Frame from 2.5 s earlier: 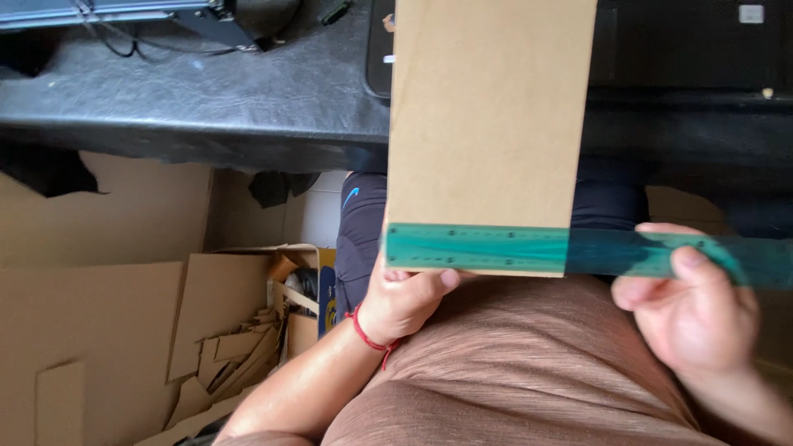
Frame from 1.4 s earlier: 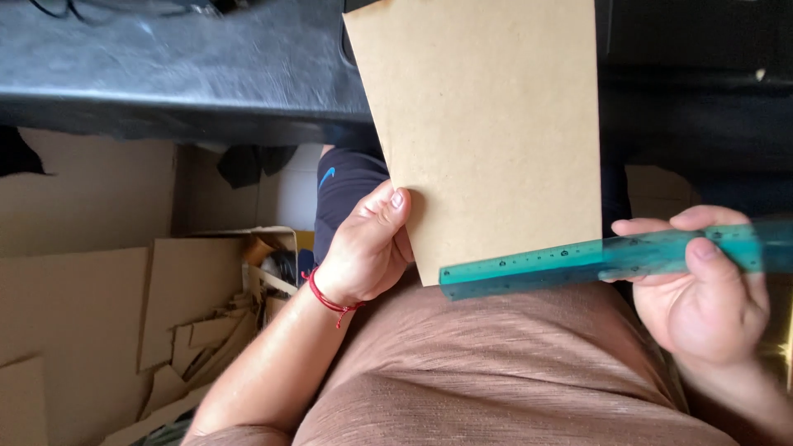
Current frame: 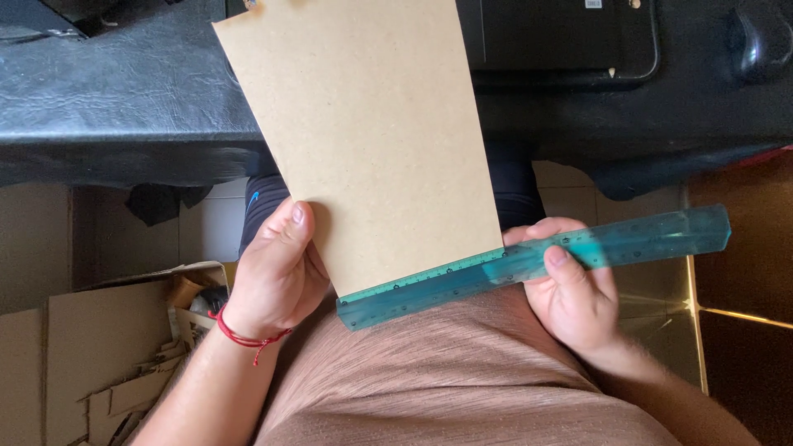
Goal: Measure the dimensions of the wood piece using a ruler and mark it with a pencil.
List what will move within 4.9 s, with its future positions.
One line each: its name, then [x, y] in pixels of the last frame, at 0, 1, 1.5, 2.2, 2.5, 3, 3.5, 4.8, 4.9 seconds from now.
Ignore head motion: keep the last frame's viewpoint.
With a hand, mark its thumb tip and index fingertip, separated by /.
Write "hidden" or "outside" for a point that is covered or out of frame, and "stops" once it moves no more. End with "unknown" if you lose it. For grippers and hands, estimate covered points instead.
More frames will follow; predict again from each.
light wooden board with a notched edge: [378, 134] [372, 132] [372, 134] [18, 217] outside outside outside stops
translucent green ruler: [539, 261] [519, 262] [519, 267] [503, 221] [489, 154] [513, 156] stops
black wired computer mouse: [761, 40] [761, 40] [761, 40] [761, 40] [761, 40] [761, 40] hidden [748, 64] [746, 65]
left hand: [304, 203]/[342, 184] [301, 211]/[335, 187] [308, 206]/[338, 183] [28, 291]/[51, 260] outside/[9, 244] [10, 201]/[41, 212] [180, 225]/[215, 211] [349, 224]/[349, 225] [350, 224]/[349, 224]
right hand: [555, 252]/[536, 237] [547, 250]/[528, 236] [544, 247]/[523, 233] [558, 212]/[551, 172] [538, 155]/[530, 133] [532, 145]/[500, 169] [753, 47]/[792, 14] [713, 61]/[730, 36] [712, 61]/[732, 35]

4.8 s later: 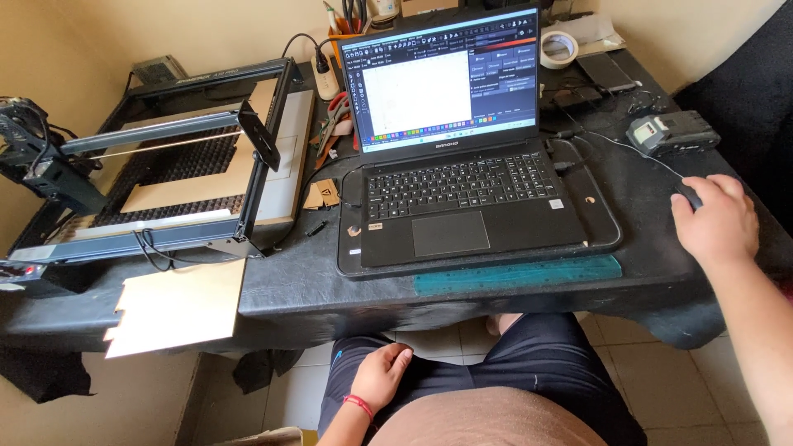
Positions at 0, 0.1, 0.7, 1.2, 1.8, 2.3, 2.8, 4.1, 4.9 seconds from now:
left hand: [410, 351]/[410, 356] [410, 351]/[410, 355] [409, 351]/[409, 357] [409, 353]/[409, 356] [407, 357]/[410, 355] [407, 359]/[410, 355] [406, 358]/[410, 355] [165, 363]/[200, 351] [193, 340]/[188, 350]

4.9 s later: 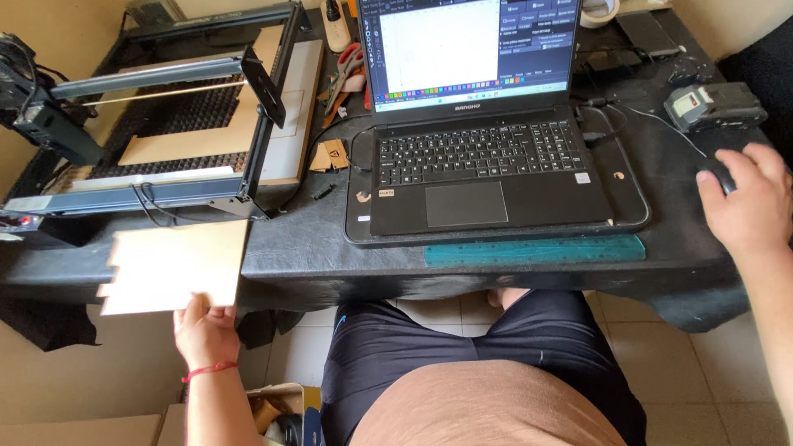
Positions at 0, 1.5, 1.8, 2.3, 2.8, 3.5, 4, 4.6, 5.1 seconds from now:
light wooden board with a notched edge: [175, 265] [389, 362] [385, 358] [385, 354] [462, 319] [463, 326] [490, 334] stops
translucent green ruler: [535, 251] [535, 251] [532, 248] [559, 271] [628, 295] [504, 293] [535, 303] stops
left hand: [201, 294]/[196, 303] [283, 316]/[294, 334] [276, 370]/[285, 343] [295, 369]/[300, 344] [361, 310]/[365, 317] [394, 326]/[404, 304] [399, 323]/[409, 300] [404, 322]/[419, 312] [406, 321]/[409, 334]
right hand: [704, 176]/[720, 154] [564, 272]/[567, 238] [552, 274]/[557, 237] [587, 277]/[554, 249] [657, 297]/[640, 253] [554, 309]/[571, 242] [615, 332]/[612, 335] [611, 309]/[604, 270] [608, 311]/[597, 271]

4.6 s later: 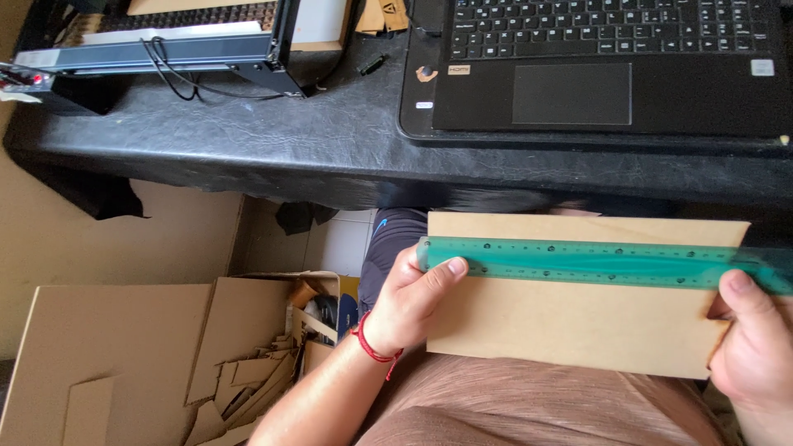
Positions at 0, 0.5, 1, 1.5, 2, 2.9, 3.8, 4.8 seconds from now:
light wooden board with a notched edge: [576, 295] [578, 296] [567, 293] [525, 291] [518, 289] [529, 285] [542, 291] [536, 289]
translucent green ruler: [629, 265] [630, 266] [632, 263] [573, 262] [559, 261] [570, 259] [582, 273] [575, 271]
left hand: [460, 263]/[479, 252] [462, 263]/[464, 278] [458, 261]/[473, 254] [425, 259]/[441, 248] [411, 259]/[419, 242] [417, 241]/[428, 223] [419, 248]/[434, 219] [417, 250]/[430, 217]
right hand: [737, 279]/[736, 224] [735, 283]/[728, 225] [731, 280]/[713, 293] [684, 281]/[666, 309] [677, 284]/[658, 315] [690, 292]/[656, 323] [705, 318]/[713, 244] [686, 311]/[669, 318]

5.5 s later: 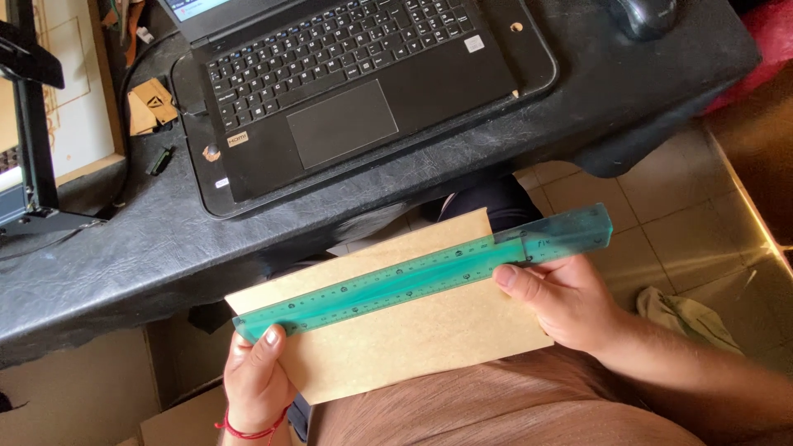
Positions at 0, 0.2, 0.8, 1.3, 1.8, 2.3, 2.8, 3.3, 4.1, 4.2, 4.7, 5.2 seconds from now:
light wooden board with a notched edge: [392, 310] [393, 306] [417, 299] [397, 307] [397, 306] [390, 304] [389, 303] [391, 304] [402, 301] stops
translucent green ruler: [424, 274] [433, 269] [454, 257] [432, 262] [431, 263] [423, 262] [419, 263] [421, 262] [432, 260] stops
left hand: [276, 331]/[280, 293] [282, 329]/[287, 296] [299, 319]/[308, 298] [287, 326]/[299, 298] [289, 325]/[303, 298] [282, 321]/[297, 294] [286, 322]/[300, 305] [289, 320]/[299, 297] [296, 318]/[304, 296] [295, 318]/[307, 296] [292, 319]/[311, 291] [289, 320]/[309, 299]
right hand: [501, 276]/[504, 299] [506, 267]/[506, 283] [530, 246]/[519, 224] [520, 249]/[515, 264] [517, 250]/[515, 265] [511, 253]/[505, 268] [504, 253]/[510, 276] [506, 252]/[507, 272] [510, 251]/[513, 268] [510, 250]/[514, 272] [508, 250]/[509, 268] [510, 250]/[516, 278]

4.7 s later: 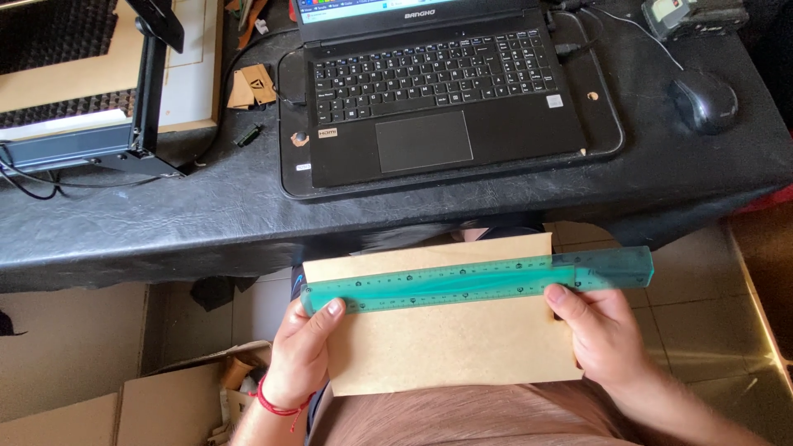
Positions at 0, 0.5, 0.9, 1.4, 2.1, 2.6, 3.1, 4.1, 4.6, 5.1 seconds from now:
translucent green ruler: [478, 281] [479, 282] [470, 282] [461, 283] [469, 285] [476, 286] [494, 280] [483, 282] stops
left hand: [339, 304]/[359, 283] [337, 304]/[357, 289] [331, 306]/[341, 293] [324, 306]/[337, 285] [330, 306]/[343, 284] [332, 309]/[346, 298] [340, 304]/[353, 289] [339, 306]/[360, 288] [340, 309]/[354, 290] [334, 307]/[349, 291]
right hand: [553, 289]/[548, 307] [555, 289]/[554, 317] [550, 288]/[552, 316] [544, 294]/[540, 322] [551, 296]/[546, 315] [554, 295]/[545, 313] [565, 287]/[563, 305] [551, 287]/[544, 302] [551, 290]/[536, 289] [554, 293]/[552, 316]

